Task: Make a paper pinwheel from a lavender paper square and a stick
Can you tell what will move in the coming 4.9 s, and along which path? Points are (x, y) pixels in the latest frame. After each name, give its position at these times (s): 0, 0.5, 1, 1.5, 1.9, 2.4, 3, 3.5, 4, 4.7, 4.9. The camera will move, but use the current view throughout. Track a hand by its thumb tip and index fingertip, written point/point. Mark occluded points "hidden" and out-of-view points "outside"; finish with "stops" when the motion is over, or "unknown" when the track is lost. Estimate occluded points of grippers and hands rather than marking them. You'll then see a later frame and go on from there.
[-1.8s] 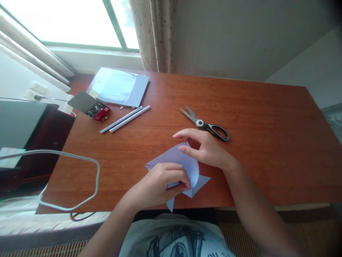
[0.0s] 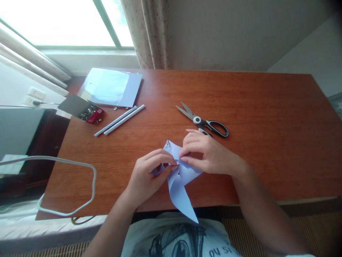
lavender paper pinwheel: (179, 170) (179, 170) (178, 167) (174, 164) (173, 162) (171, 159) (174, 162) (177, 167) (178, 170) stops
left hand: (174, 166)/(176, 167) (174, 165)/(176, 167) (173, 164)/(175, 164) (172, 162)/(174, 161) (171, 162)/(173, 162) (157, 150)/(158, 145) (162, 157)/(167, 157) (166, 166)/(172, 167) (168, 170)/(173, 173) (170, 173)/(172, 177) (170, 174)/(172, 178)
right hand: (182, 160)/(181, 163) (181, 163)/(180, 164) (180, 165)/(180, 165) (179, 162)/(179, 163) (177, 160)/(178, 162) (180, 159)/(181, 163) (181, 160)/(180, 166) (180, 166)/(179, 168) (182, 168)/(180, 171) stops

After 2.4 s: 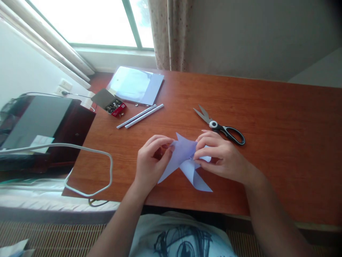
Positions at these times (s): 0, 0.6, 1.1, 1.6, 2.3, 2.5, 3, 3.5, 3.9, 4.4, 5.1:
lavender paper pinwheel: (186, 158) (189, 162) (192, 167) (194, 169) (195, 172) (194, 172) (194, 170) (196, 167) (197, 174) (200, 175) (201, 174)
left hand: (173, 148)/(175, 143) (177, 155)/(183, 156) (181, 164)/(188, 166) (183, 168)/(189, 171) (186, 171)/(188, 176) (186, 172)/(188, 177) (185, 171)/(188, 175) (184, 165)/(191, 166) (189, 169)/(193, 174) (189, 172)/(193, 173) (190, 167)/(193, 165)
right hand: (195, 159)/(196, 163) (196, 161)/(195, 166) (195, 166)/(194, 168) (197, 169)/(196, 171) (197, 170)/(196, 172) (196, 169)/(195, 171) (195, 168)/(194, 165) (195, 165)/(197, 165) (194, 168)/(197, 168) (196, 169)/(198, 170) (206, 153)/(201, 152)

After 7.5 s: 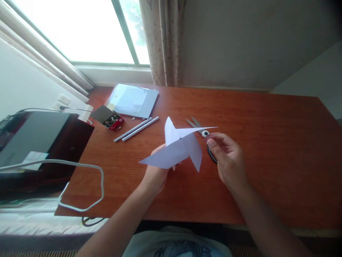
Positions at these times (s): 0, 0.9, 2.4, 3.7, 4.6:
lavender paper pinwheel: (180, 142) (189, 154) stops
left hand: (180, 156)/(179, 156) (193, 165)/(190, 157) (193, 169)/(190, 160) (188, 163)/(188, 157) (190, 164)/(189, 154)
right hand: (207, 141)/(207, 139) (194, 150)/(191, 146) (193, 152)/(191, 146) (192, 153)/(190, 149) (195, 152)/(193, 146)

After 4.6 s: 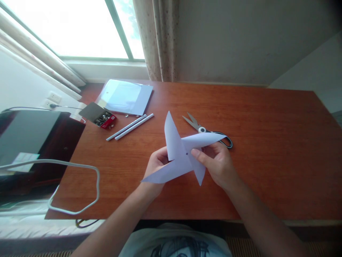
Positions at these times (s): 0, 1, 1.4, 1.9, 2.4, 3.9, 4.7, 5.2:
lavender paper pinwheel: (185, 153) (184, 154) (179, 152) (195, 172) (194, 172) (193, 168) (193, 169) (190, 162)
left hand: (186, 163)/(185, 152) (186, 166)/(182, 156) (184, 165)/(180, 154) (195, 180)/(195, 172) (194, 179)/(196, 169) (194, 177)/(194, 165) (194, 179)/(189, 173) (192, 173)/(189, 163)
right hand: (191, 150)/(189, 144) (198, 156)/(193, 149) (199, 142)/(196, 140) (193, 169)/(191, 165) (191, 172)/(193, 167) (191, 165)/(190, 164) (190, 165)/(189, 163) (193, 156)/(193, 154)

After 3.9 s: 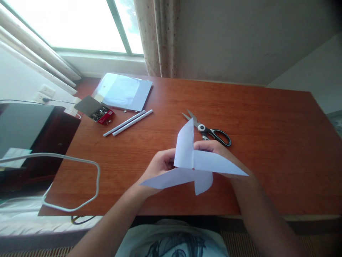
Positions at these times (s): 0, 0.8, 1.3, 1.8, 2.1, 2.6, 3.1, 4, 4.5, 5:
lavender paper pinwheel: (192, 165) (192, 166) (189, 159) (183, 149) (186, 151) (185, 151) (186, 152) (178, 139) (181, 143) (186, 141)
left hand: (193, 174)/(193, 162) (193, 175)/(188, 169) (191, 169)/(188, 159) (188, 161)/(183, 149) (187, 162)/(184, 150) (188, 166)/(185, 155) (185, 158)/(185, 150) (179, 152)/(173, 157) (177, 146)/(176, 153) (183, 147)/(179, 152)
right hand: (190, 162)/(188, 161) (190, 162)/(188, 160) (192, 152)/(192, 151) (192, 151)/(194, 149) (192, 150)/(195, 148) (191, 149)/(195, 148) (195, 151)/(195, 142) (200, 136)/(195, 136) (190, 154)/(189, 136) (192, 154)/(191, 138)

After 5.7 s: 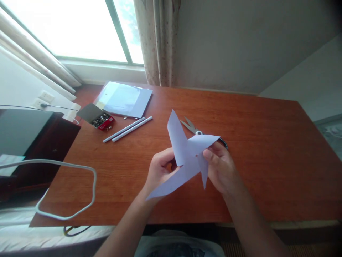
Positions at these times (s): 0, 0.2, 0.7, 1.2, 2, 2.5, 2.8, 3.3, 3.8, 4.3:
left hand: (193, 169)/(189, 165) (193, 170)/(188, 167) (195, 168)/(191, 166) (194, 168)/(192, 162) (187, 161)/(186, 156) (184, 164)/(187, 159) (184, 166)/(187, 166) (190, 164)/(188, 159) (188, 159)/(186, 157) (189, 158)/(185, 158)
right hand: (202, 151)/(197, 142) (198, 154)/(196, 146) (192, 157)/(192, 150) (190, 158)/(193, 149) (190, 155)/(190, 144) (192, 154)/(191, 143) (192, 159)/(188, 147) (190, 161)/(187, 152) (189, 158)/(188, 145) (189, 157)/(187, 147)

